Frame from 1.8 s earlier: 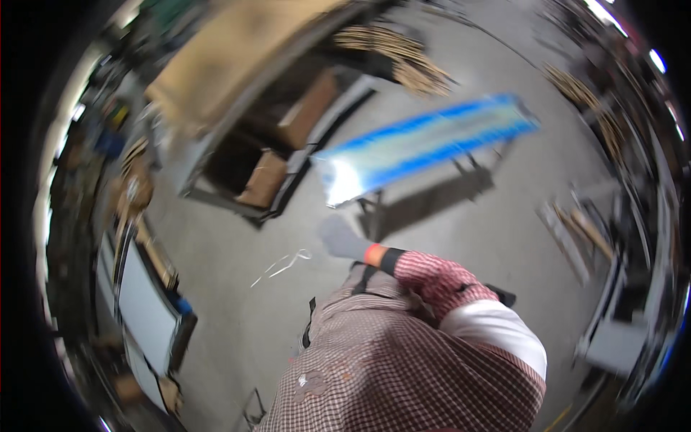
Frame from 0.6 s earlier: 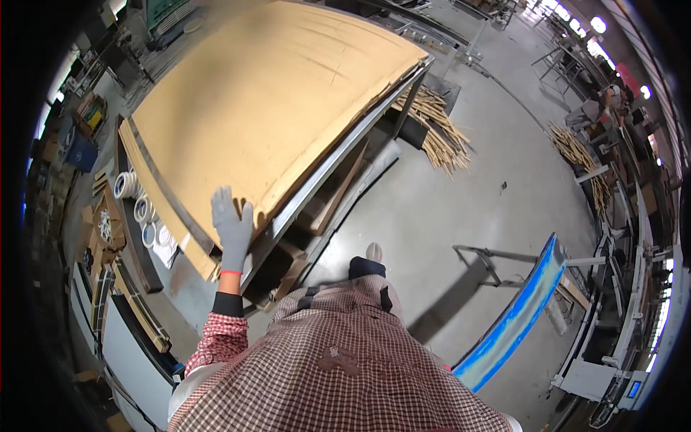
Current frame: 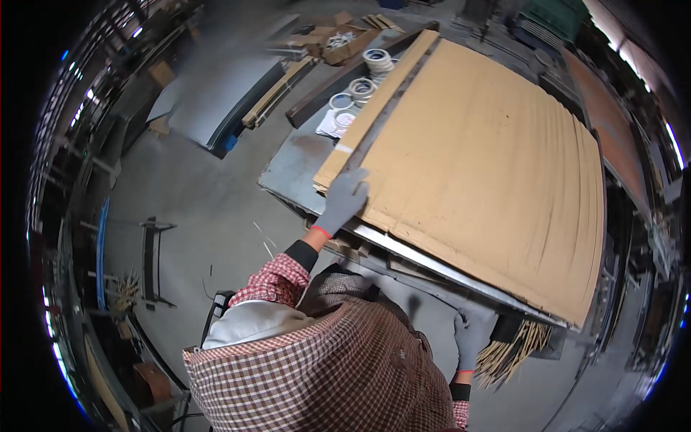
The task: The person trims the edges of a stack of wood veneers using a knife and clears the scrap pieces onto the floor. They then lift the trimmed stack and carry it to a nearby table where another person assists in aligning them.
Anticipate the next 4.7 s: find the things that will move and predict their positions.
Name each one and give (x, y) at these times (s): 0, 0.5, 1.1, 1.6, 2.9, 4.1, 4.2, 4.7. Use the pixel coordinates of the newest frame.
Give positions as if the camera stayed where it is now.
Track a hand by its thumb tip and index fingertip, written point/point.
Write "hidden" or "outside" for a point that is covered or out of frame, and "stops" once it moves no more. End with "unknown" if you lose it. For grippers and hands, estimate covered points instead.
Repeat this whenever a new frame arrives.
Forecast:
black-handled knife: hidden hidden (320, 171) (465, 266) (565, 391) (593, 343) (589, 342) (598, 344)
left hand: (366, 185)/(364, 172) (353, 150)/(346, 151) (301, 184)/(295, 195) (426, 300)/(427, 303) (571, 286)/(581, 271) (593, 263)/(596, 245) (614, 272)/(621, 253) (594, 293)/(601, 284)
right hand: (458, 317)/(460, 312) (369, 241)/(370, 238) (355, 227)/(357, 222) (460, 274)/(441, 256) (554, 410)/(557, 395) (584, 357)/(582, 351) (584, 349)/(581, 342) (585, 351)/(582, 344)

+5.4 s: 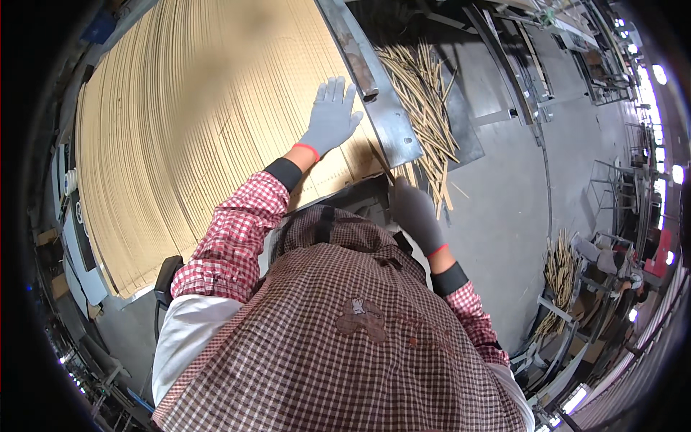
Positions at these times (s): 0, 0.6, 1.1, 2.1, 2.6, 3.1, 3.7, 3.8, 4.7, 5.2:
black-handled knife: (384, 170) (382, 163) (375, 191) (222, 75) stops
bunch of veneer edge offcuts: hidden hidden hidden (341, 88) (355, 109) (377, 149) (456, 219) (446, 211) hidden hidden
rusty metal bar: (345, 38) (345, 38) (345, 38) (345, 38) (345, 38) (345, 38) (345, 38) (345, 38) (335, 13) (375, 65)
left hand: (358, 112)/(350, 85) (362, 114)/(352, 86) (352, 118)/(342, 90) (350, 119)/(342, 97) (348, 117)/(341, 97) (351, 117)/(345, 96) (337, 119)/(335, 99) (348, 117)/(347, 98) (351, 121)/(343, 100) (340, 107)/(338, 91)
right hand: (387, 189)/(395, 189) (380, 187)/(387, 182) (374, 198)/(379, 196) (359, 131)/(351, 136) (365, 152)/(362, 150) (404, 216)/(397, 199) (452, 253)/(463, 239) (446, 243)/(455, 231) (360, 93)/(363, 74) (387, 142)/(397, 118)

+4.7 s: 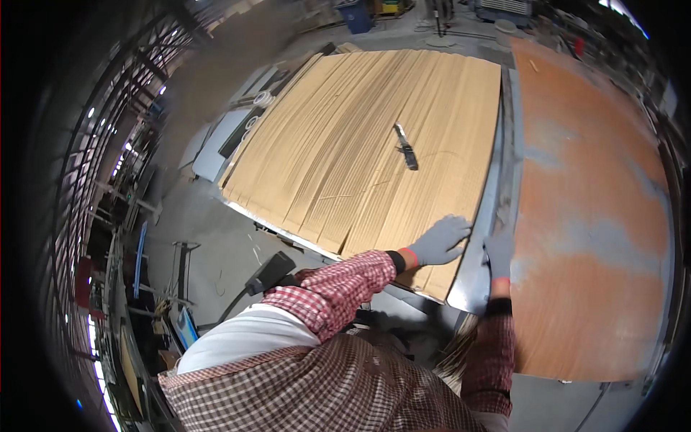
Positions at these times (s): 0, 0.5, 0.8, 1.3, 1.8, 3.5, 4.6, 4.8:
taped bundle of veneer strips: (265, 117) (265, 117) (265, 117) (265, 117) (265, 117) (265, 117) (245, 109) (243, 127)
rusty metal bar: (506, 162) (507, 220) (407, 201) stops
left hand: (464, 251)/(471, 233) (466, 236)/(474, 224) (439, 261)/(453, 257) (427, 263)/(444, 264) (431, 263)/(444, 263) (308, 253)/(313, 244) (195, 150)/(190, 140) (183, 174)/(187, 156)
right hand: (489, 239)/(502, 226) (477, 288)/(498, 277) (442, 370)/(448, 367) (437, 372)/(440, 368) (436, 374)/(436, 372) (393, 312)/(393, 312) (207, 153)/(211, 151) (210, 148)/(208, 146)

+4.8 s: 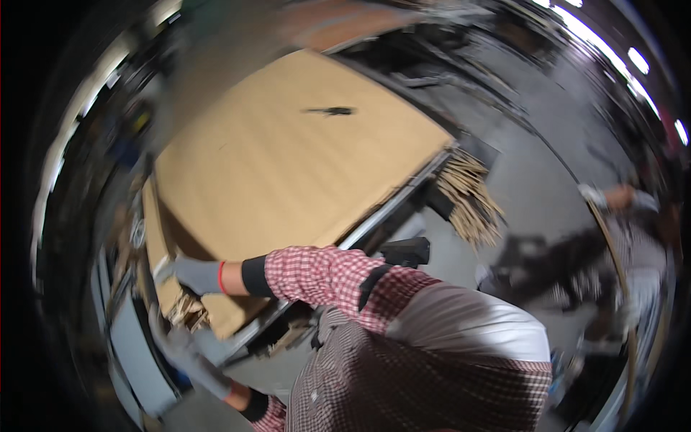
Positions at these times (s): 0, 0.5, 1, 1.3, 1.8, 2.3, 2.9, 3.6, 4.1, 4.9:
taped bundle of veneer strips: (162, 259) (250, 246) (233, 254) (251, 299) (292, 319) (285, 321) (263, 325) (258, 227) (312, 191) (385, 216)
left hand: (179, 333)/(155, 310) (184, 252)/(186, 230) (283, 290)/(271, 268) (339, 319)/(308, 281) (380, 340)/(331, 265) (268, 309)/(277, 273) (267, 331)/(268, 293) (294, 290)/(289, 263) (328, 255)/(328, 225) (408, 260)/(404, 243)
right hand: (168, 278)/(163, 282) (326, 311)/(290, 254) (331, 304)/(325, 244) (376, 302)/(366, 237) (399, 326)/(383, 257) (396, 196)/(397, 188) (373, 238)/(375, 210) (364, 313)/(355, 258) (364, 291)/(375, 234) (412, 282)/(412, 253)

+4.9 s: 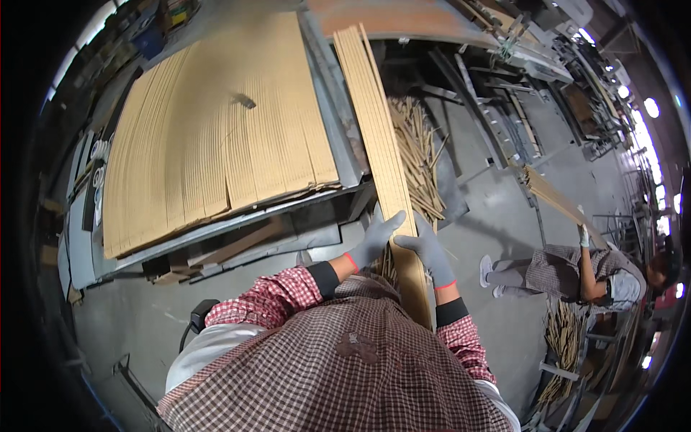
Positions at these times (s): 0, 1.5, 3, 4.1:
taped bundle of veneer strips: (387, 167) (220, 162) (281, 160) (296, 171)
narrow stack of veneer strips: hidden (322, 124) (339, 114) (350, 111)
rusty metal bar: (329, 92) (329, 92) (329, 92) (373, 84)
left hand: (403, 211)/(402, 196) (220, 180)/(249, 149) (265, 160)/(301, 154) (267, 159)/(295, 155)
right hand: (398, 235)/(406, 209) (341, 178)/(335, 183) (359, 179)/(351, 183) (391, 157)/(392, 157)

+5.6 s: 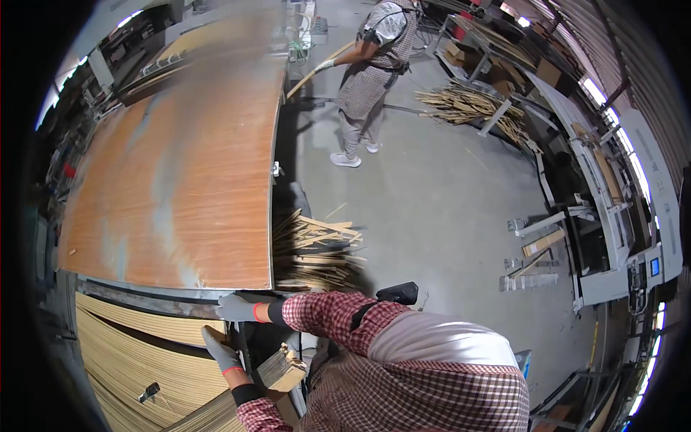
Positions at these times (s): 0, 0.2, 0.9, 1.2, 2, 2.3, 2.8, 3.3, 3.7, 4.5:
taped bundle of veneer strips: (227, 408) (221, 420) (219, 410) (234, 419) (228, 405) (227, 415) (227, 420) (216, 426) outside (259, 427)
narrow stack of veneer strips: (146, 321) (151, 321) (154, 317) (152, 329) (162, 309) (155, 322) (152, 322) (152, 337) stops
rusty metal bar: (151, 301) (153, 300) (151, 299) (148, 316) (149, 310) (149, 310) (149, 305) (147, 317) stops
left hand: (201, 328)/(206, 321) (209, 326)/(217, 325) (201, 316)/(208, 308) (203, 317)/(216, 313) (209, 316)/(216, 317) (205, 323)/(212, 318) (208, 316)/(213, 313) (268, 422)/(271, 409) outside outside/(310, 403)
right hand: (217, 313)/(223, 308) (217, 315)/(225, 309) (224, 307)/(224, 310) (221, 308)/(225, 311) (223, 298)/(221, 296) (228, 309)/(219, 305) (230, 295)/(216, 290) (268, 387)/(235, 366) (308, 416)/(256, 401) outside/(367, 384)

